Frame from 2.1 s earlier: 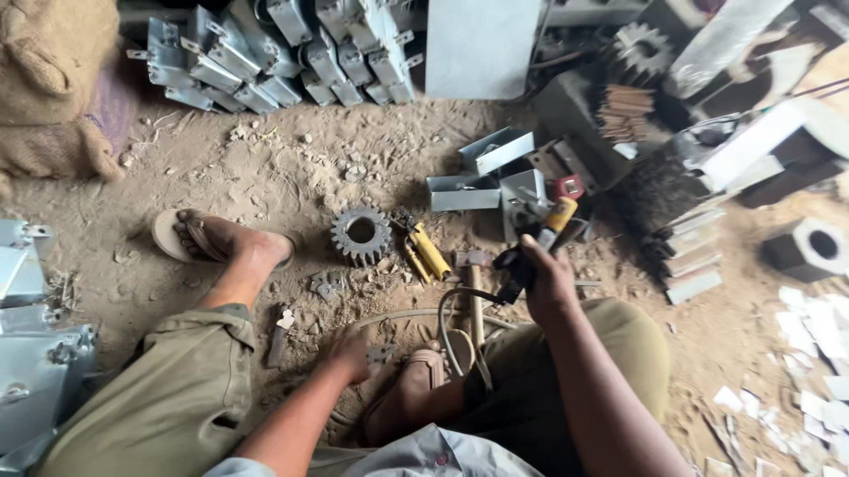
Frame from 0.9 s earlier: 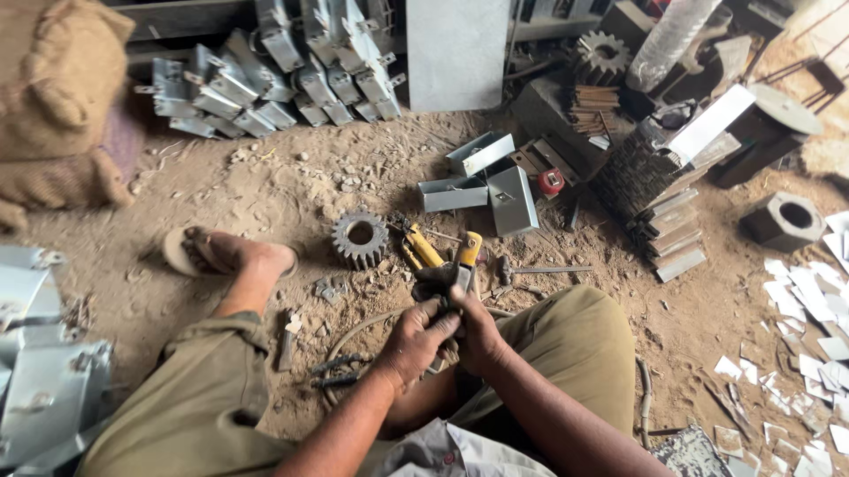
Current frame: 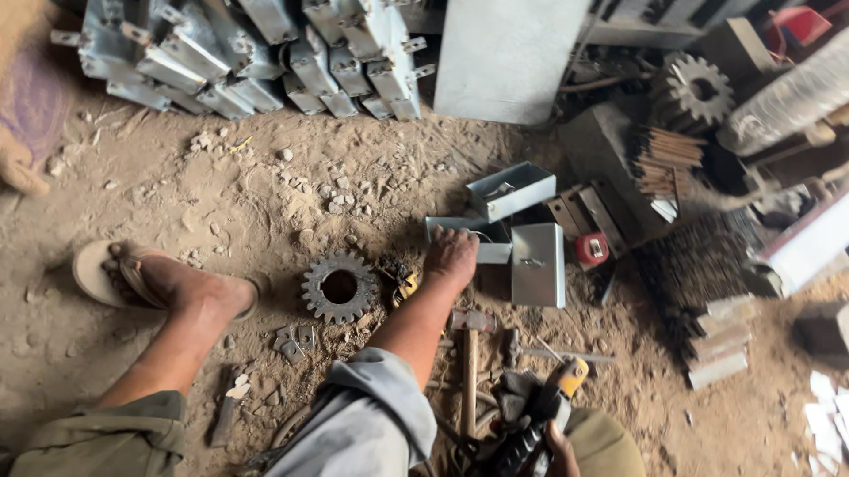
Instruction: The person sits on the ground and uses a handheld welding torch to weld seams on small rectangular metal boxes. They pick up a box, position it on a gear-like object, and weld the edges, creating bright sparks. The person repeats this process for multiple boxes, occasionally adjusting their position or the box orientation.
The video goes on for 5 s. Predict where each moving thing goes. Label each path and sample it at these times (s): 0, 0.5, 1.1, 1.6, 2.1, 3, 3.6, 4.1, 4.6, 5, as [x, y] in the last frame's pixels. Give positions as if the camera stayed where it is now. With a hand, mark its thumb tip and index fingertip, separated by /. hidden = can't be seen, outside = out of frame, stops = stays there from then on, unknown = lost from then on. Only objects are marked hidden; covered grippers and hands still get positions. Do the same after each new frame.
yellow and black welding electrode holder: [547, 413] [542, 405] [454, 319] [419, 313] [408, 308] [404, 307] [410, 312] [405, 313] [404, 319] [403, 323]
small rectangular metal box: [470, 240] [467, 249] [321, 267] [317, 261] [317, 261] [315, 259] stops
left hand: [468, 248]/[472, 237] [447, 229]/[438, 236] [322, 298]/[323, 240] [318, 295]/[314, 235] [316, 296]/[314, 235] [313, 288]/[310, 237] [304, 290]/[308, 241] [311, 292]/[309, 236] [294, 271]/[304, 232] [306, 292]/[304, 235]
right hand: [558, 419]/[534, 395] [558, 413]/[531, 395] [418, 347]/[455, 307] [382, 355]/[446, 293] [371, 354]/[430, 295] [377, 346]/[411, 300] [372, 358]/[434, 300] [366, 362]/[426, 299] [373, 360]/[429, 301] [366, 373]/[427, 310]

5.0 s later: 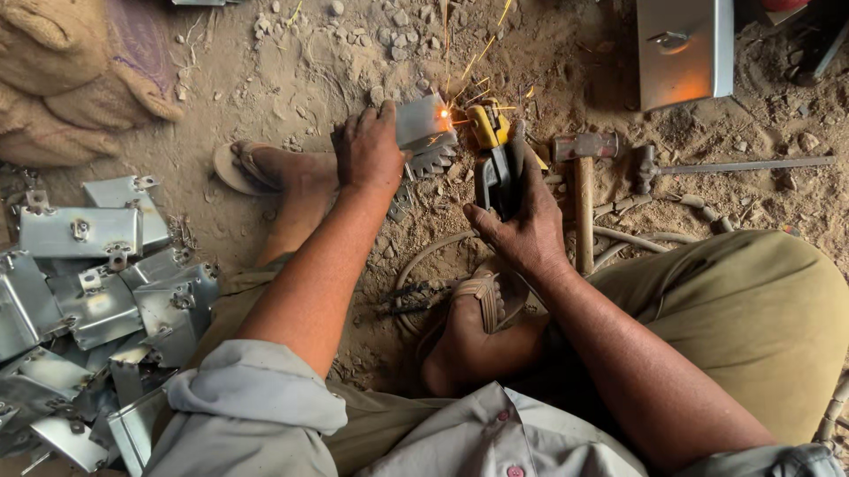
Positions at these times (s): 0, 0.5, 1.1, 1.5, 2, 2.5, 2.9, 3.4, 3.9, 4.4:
yellow and black welding electrode holder: [495, 155] [493, 153] [520, 137] [521, 145] [501, 151] [490, 155] [494, 158] [501, 146] [503, 149] [504, 139]
small rectangular metal box: [407, 127] [407, 121] [404, 129] [394, 137] [403, 118] [401, 116] [397, 108] [406, 111] [399, 109] [410, 113]
left hand: [407, 158]/[387, 99] [393, 130]/[392, 83] [405, 145]/[394, 109] [387, 128]/[389, 128] [401, 116]/[397, 136] [400, 112]/[396, 125] [400, 120]/[400, 130] [400, 113]/[393, 126] stops
right hand: [467, 211]/[521, 136] [467, 211]/[499, 144] [487, 199]/[549, 126] [489, 202]/[550, 130] [476, 209]/[528, 131] [472, 216]/[513, 139] [473, 215]/[504, 139] [477, 206]/[528, 128] [479, 204]/[516, 130] [476, 197]/[527, 120]

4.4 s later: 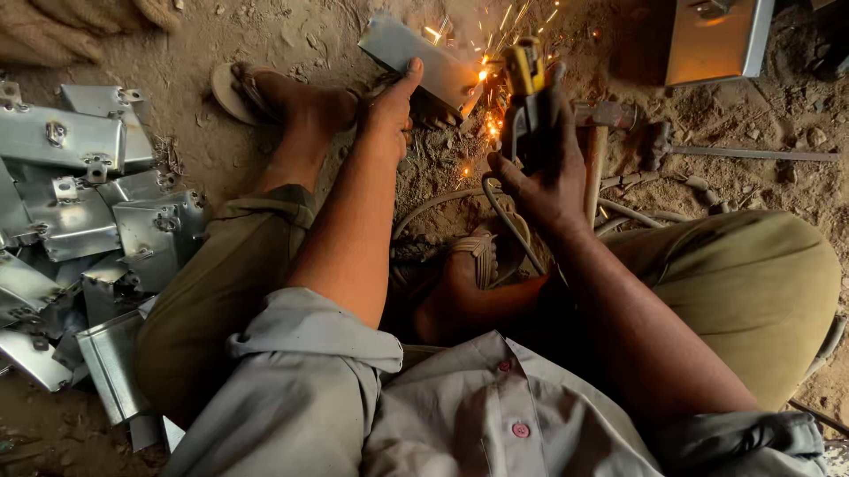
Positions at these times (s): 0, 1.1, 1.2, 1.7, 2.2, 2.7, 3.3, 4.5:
yellow and black welding electrode holder: [529, 99] [579, 79] [574, 81] [528, 95] [527, 88] [526, 85] [526, 97] [607, 77]
small rectangular metal box: [421, 65] [432, 24] [425, 13] [418, 58] [426, 61] stops
left hand: [418, 65]/[400, 83] [394, 5]/outside [404, 42]/[379, 5] [417, 98]/[418, 101] [422, 116]/[418, 98] [430, 105]/[424, 101] [426, 105]/[423, 105] [438, 109]/[439, 109]
right hand: [490, 159]/[557, 82] [536, 130]/[609, 74] [530, 130]/[604, 69] [493, 153]/[569, 76] [494, 146]/[565, 71] [493, 145]/[561, 67] [495, 156]/[560, 80] [555, 128]/[615, 65]

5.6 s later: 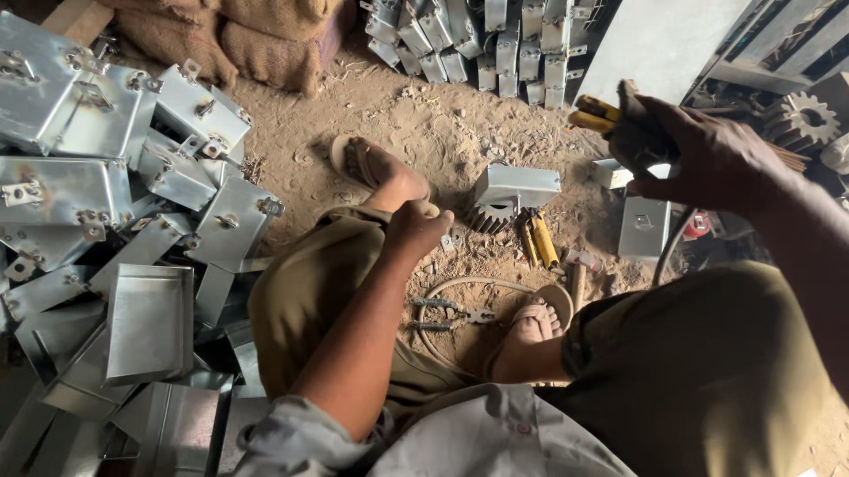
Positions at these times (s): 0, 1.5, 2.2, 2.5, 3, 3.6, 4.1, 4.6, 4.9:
yellow and black welding electrode holder: [630, 130] [565, 161] [559, 160] [558, 160] [559, 161] [559, 162] [547, 151] [516, 151] [514, 154]
left hand: [450, 215]/[431, 231] [481, 226]/[473, 218] [484, 229]/[477, 225] [484, 229]/[477, 223] [482, 230]/[475, 222] [480, 232]/[475, 226] [478, 233]/[472, 225] [475, 229]/[468, 220] [478, 228]/[471, 216]
right hand: [632, 191]/[642, 94] [576, 200]/[566, 152] [568, 202]/[559, 146] [567, 202]/[557, 144] [568, 202]/[558, 146] [566, 203]/[555, 142] [553, 193]/[547, 126] [531, 187]/[509, 129] [532, 186]/[506, 132]

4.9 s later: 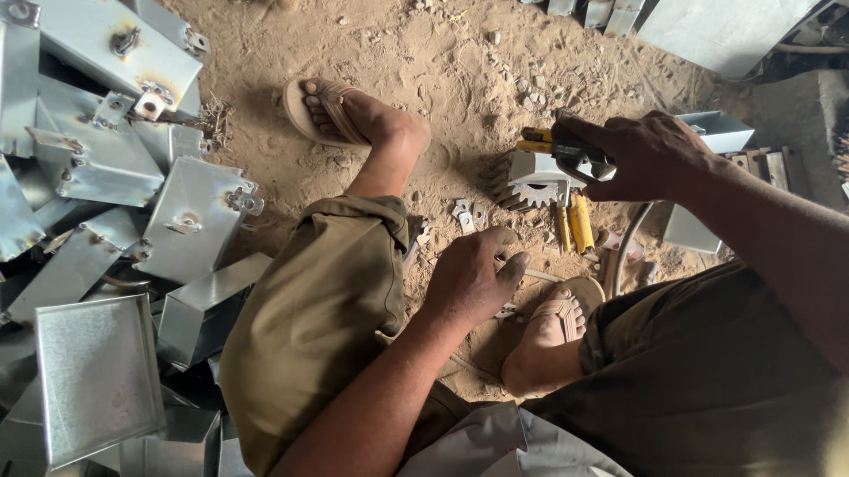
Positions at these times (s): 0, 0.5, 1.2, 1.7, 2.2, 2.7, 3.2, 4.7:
left hand: [525, 257]/[512, 236] [525, 257]/[511, 238] [521, 258]/[514, 252] [520, 254]/[506, 234] [517, 254]/[505, 236] [516, 257]/[503, 254] [513, 259]/[498, 234] [499, 263]/[484, 250]
right hand: [588, 192]/[559, 118] [587, 193]/[556, 117] [580, 186]/[562, 140] [584, 192]/[560, 130] [588, 196]/[546, 129] [584, 184]/[560, 132] [576, 194]/[566, 121] [560, 181]/[549, 109]

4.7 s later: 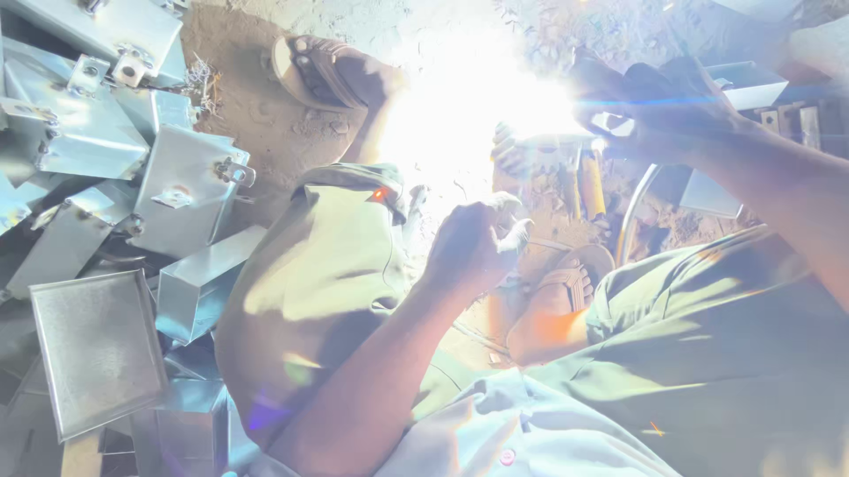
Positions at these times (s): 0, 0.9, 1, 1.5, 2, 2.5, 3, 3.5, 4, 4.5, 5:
yellow and black welding electrode holder: [590, 106] outside outside [764, 248] [752, 235] [710, 218] [616, 160] [607, 160] [611, 160] [613, 158] [608, 163]
small rectangular metal box: [552, 122] [552, 122] [552, 122] [536, 143] [526, 146] [535, 141] [558, 135] stops
left hand: [525, 230]/[509, 216] [511, 168]/[491, 185] [526, 186]/[510, 192] [575, 190]/[543, 199] [569, 134]/[547, 129] [561, 129]/[534, 125] [600, 174]/[576, 178] [591, 192]/[573, 179] [588, 196]/[575, 182] [592, 194]/[575, 181] [600, 206]/[572, 208]
right hand: [595, 138]/[585, 56] outside outside [747, 245]/[741, 232] [738, 246]/[731, 231] [694, 220]/[696, 213] [582, 179]/[633, 164] [571, 181]/[628, 161] [569, 183]/[627, 156] [578, 181]/[625, 157] [595, 191]/[623, 166]

